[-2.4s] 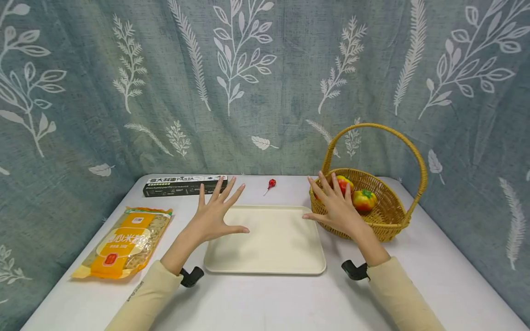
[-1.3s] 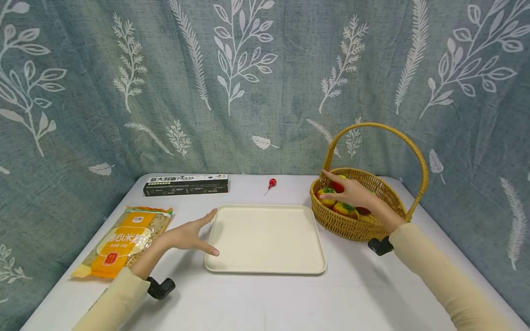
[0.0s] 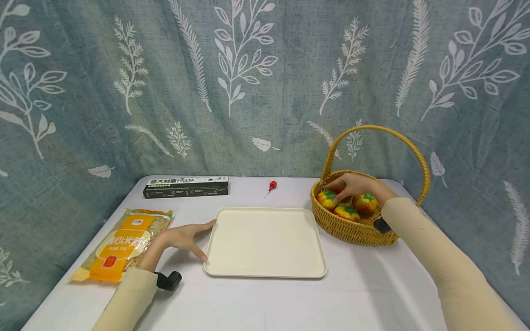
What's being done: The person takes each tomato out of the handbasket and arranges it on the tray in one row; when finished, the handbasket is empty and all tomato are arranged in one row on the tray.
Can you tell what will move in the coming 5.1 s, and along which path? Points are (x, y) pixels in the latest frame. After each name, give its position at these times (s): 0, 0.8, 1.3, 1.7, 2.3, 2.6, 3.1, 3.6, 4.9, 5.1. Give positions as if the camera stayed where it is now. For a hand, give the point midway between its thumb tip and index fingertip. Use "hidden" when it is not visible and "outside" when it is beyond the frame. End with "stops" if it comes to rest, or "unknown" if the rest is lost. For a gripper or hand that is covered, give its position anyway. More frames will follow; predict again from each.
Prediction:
red-yellow tomato with green top: (327, 200) (326, 199) (327, 200) (328, 199) (332, 193) (332, 191) (334, 193) (337, 193) (321, 196) (311, 199)
right hand: (332, 193) (329, 194) (330, 197) (332, 195) (337, 188) (338, 186) (340, 188) (344, 188) (328, 192) (319, 196)

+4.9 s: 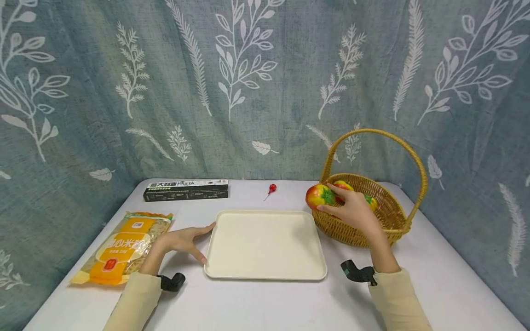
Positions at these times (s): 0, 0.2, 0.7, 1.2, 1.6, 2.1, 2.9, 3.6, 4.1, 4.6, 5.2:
red-yellow tomato with green top: (320, 198) (311, 201) (294, 210) (273, 213) (255, 221) (237, 225) (225, 234) (228, 235) stops
right hand: (327, 195) (318, 198) (301, 206) (281, 210) (263, 216) (246, 219) (233, 229) (234, 228) (233, 231) (233, 229) (234, 225)

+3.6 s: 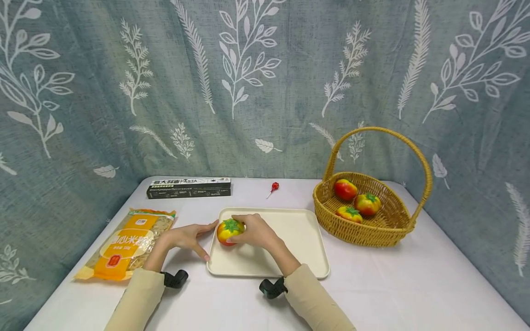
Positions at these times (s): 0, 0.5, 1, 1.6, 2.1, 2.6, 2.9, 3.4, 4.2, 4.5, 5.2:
right hand: (237, 226) (235, 228) (236, 227) (236, 223) (240, 220) (253, 218) (267, 216) (285, 214) (312, 209) (319, 206) (340, 199)

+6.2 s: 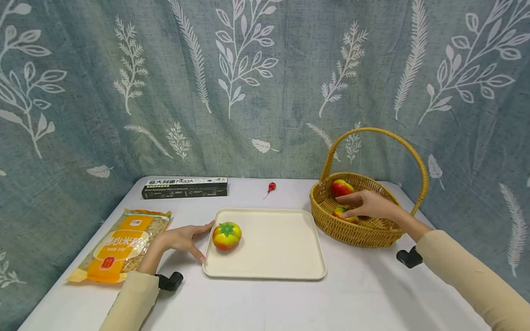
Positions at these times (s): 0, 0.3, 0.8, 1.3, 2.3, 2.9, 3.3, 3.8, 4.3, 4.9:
red-yellow tomato with green top: (344, 216) (344, 215) (344, 215) (345, 215) (349, 202) (342, 197) (336, 200) (322, 200) (301, 207) (278, 215)
right hand: (343, 206) (344, 207) (345, 210) (345, 209) (348, 194) (345, 189) (339, 191) (325, 193) (305, 200) (283, 207)

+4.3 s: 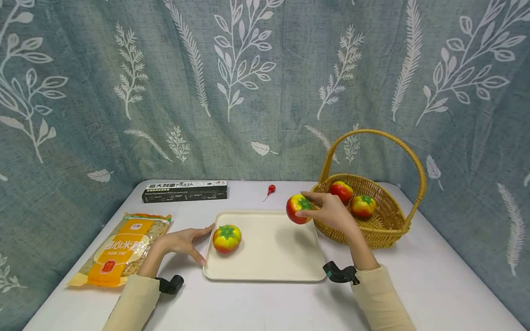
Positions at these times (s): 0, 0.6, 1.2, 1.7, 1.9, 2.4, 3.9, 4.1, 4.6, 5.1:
red-yellow tomato with green top: (300, 209) (278, 217) (263, 230) (257, 237) stops
right hand: (304, 201) (282, 209) (267, 222) (262, 228) (261, 228) (262, 229) (288, 201) (296, 198) (315, 191) (328, 187)

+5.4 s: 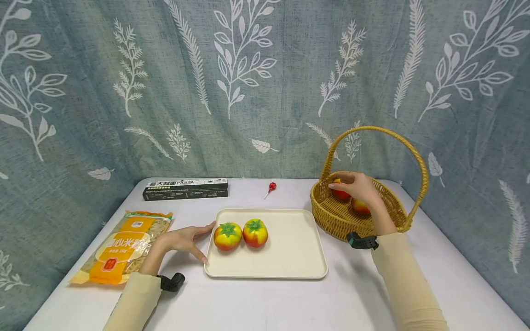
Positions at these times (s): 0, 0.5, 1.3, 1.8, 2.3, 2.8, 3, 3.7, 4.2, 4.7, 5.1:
right hand: (336, 179) (341, 175) (347, 177) (346, 179) (342, 182) (341, 185) (340, 185) (340, 183) (341, 181) (340, 182) (335, 186)

